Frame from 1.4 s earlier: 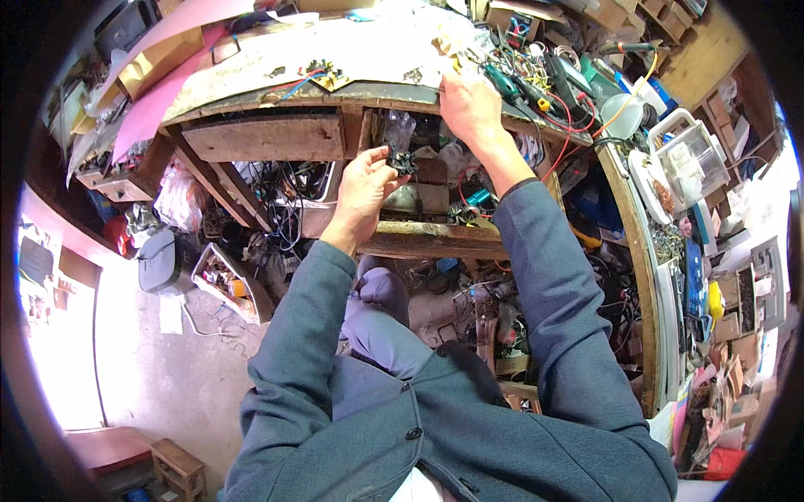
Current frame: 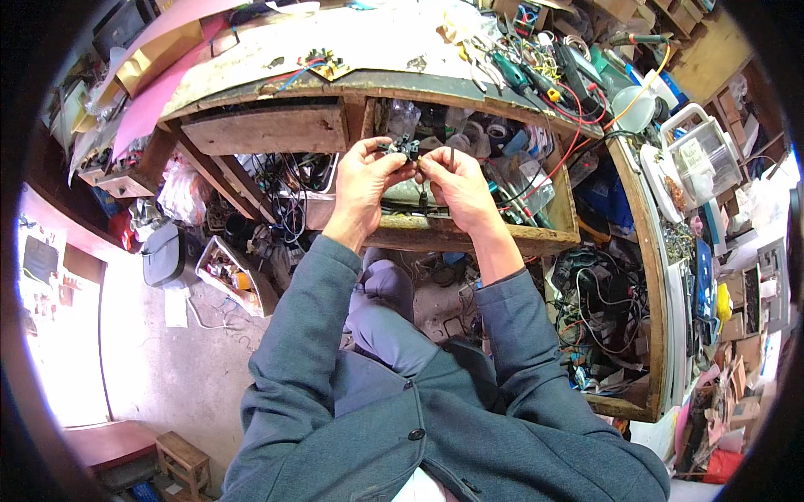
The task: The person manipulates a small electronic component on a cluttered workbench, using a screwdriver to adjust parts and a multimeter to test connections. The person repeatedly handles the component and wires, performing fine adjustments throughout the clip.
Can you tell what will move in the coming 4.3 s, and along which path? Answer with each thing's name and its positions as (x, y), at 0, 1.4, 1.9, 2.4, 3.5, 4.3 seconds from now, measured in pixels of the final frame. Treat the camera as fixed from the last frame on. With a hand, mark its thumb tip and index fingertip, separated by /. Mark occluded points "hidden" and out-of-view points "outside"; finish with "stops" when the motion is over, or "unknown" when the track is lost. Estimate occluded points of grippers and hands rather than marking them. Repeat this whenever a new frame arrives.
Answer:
small black switch component: (406, 148) hidden hidden hidden (415, 187) (424, 173)
thin metal file tool: (423, 191) (423, 185) (464, 174) (471, 172) hidden hidden
left hand: (400, 155)/(390, 141) (413, 169)/(419, 166) (418, 170)/(421, 168) (413, 165)/(420, 167) (417, 167)/(425, 175) (425, 180)/(427, 188)
right hand: (424, 158)/(422, 165) (430, 167)/(435, 169) (428, 172)/(434, 174) (423, 174)/(419, 158) (426, 175)/(426, 167) (464, 182)/(466, 174)

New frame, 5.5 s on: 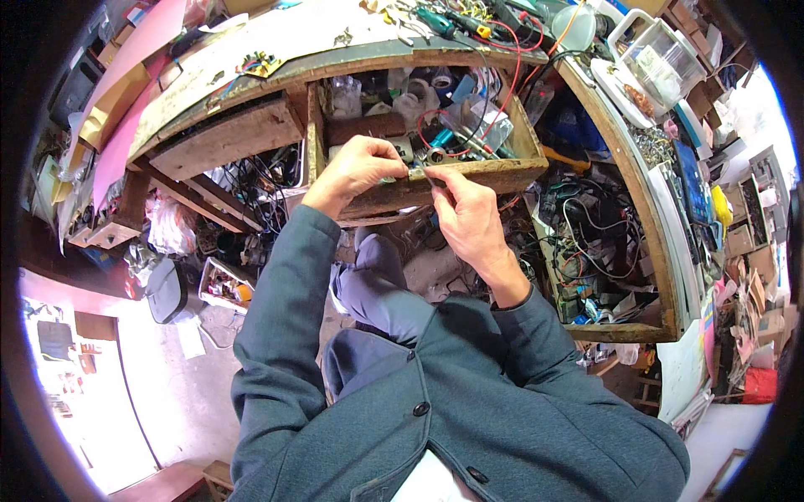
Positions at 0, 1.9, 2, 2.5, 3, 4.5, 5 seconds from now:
right hand: (438, 188)/(433, 172) (422, 195)/(422, 187) (420, 188)/(419, 182) (427, 191)/(428, 187) (430, 188)/(429, 181) (425, 187)/(423, 182) (423, 185)/(422, 181)

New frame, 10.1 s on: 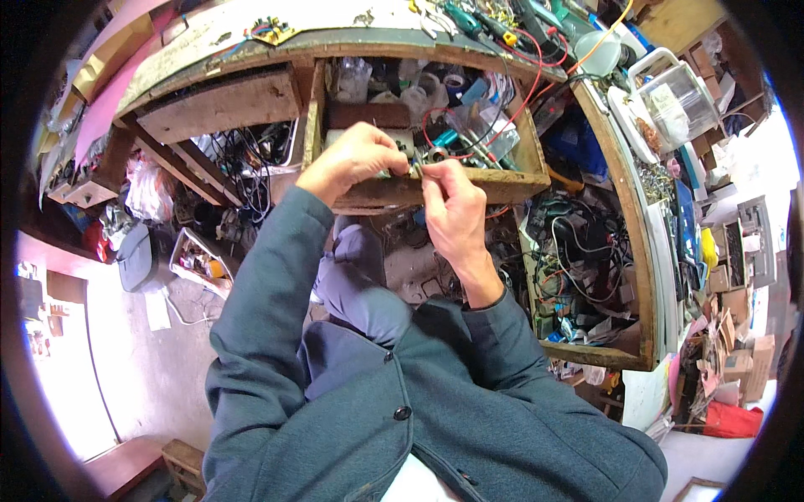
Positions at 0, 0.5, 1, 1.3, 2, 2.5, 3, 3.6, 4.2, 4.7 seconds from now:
small black switch component: (404, 149) (395, 137) (384, 124) (384, 123) (377, 123) (381, 116) (385, 116) (384, 119) (384, 123) (386, 128)
thin metal file tool: (420, 168) (422, 134) (413, 134) (411, 131) (406, 120) (421, 115) (410, 115) (402, 132) hidden hidden
left hand: (403, 167)/(397, 171) (390, 141)/(393, 145) (390, 146)/(393, 148) (392, 145)/(394, 150) (394, 137)/(394, 144) (386, 133)/(395, 131) (382, 131)/(382, 101) (380, 129)/(381, 111) (383, 129)/(380, 117) (385, 128)/(378, 119)
right hand: (433, 175)/(431, 168) (413, 144)/(408, 136) (402, 139)/(398, 130) (403, 141)/(398, 133) (402, 144)/(402, 139) (413, 131)/(413, 136) (412, 126)/(409, 131) (403, 127)/(404, 134) stops

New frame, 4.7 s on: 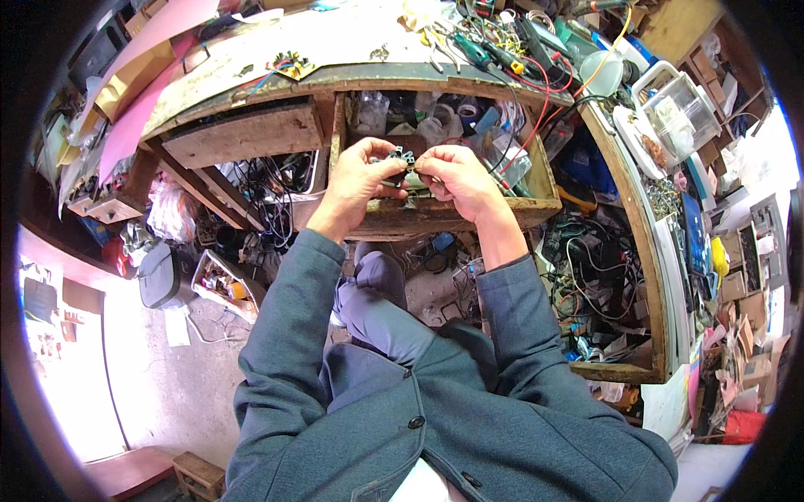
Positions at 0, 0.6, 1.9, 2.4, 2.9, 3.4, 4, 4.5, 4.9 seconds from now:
small black switch component: (403, 161) (402, 164) (401, 164) (395, 162) (396, 160) (395, 160) (389, 152) stops
thin metal file tool: hidden hidden hidden hidden hidden hidden (413, 105) (410, 118) (408, 128)
left hand: (402, 161)/(396, 152) (399, 160)/(395, 152) (401, 166)/(401, 159) (399, 163)/(396, 155) (401, 163)/(398, 156) (401, 162)/(396, 154) (396, 154)/(391, 147) (392, 155)/(385, 143) (392, 156)/(381, 143)
right hand: (417, 162)/(421, 171) (415, 164)/(420, 173) (411, 167)/(412, 174) (449, 111)/(442, 110) (435, 55)/(435, 57) (429, 57)/(429, 59) (422, 118)/(425, 118) (404, 155)/(410, 157) (404, 151)/(408, 154)

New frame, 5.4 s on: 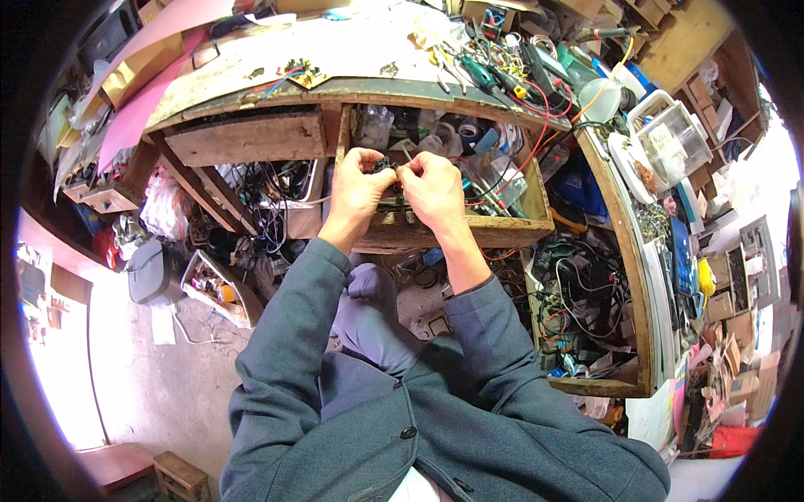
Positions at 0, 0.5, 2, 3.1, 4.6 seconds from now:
right hand: (404, 168)/(409, 173) (400, 168)/(405, 174) (403, 169)/(411, 172) (406, 172)/(409, 173) (416, 186)/(397, 182)

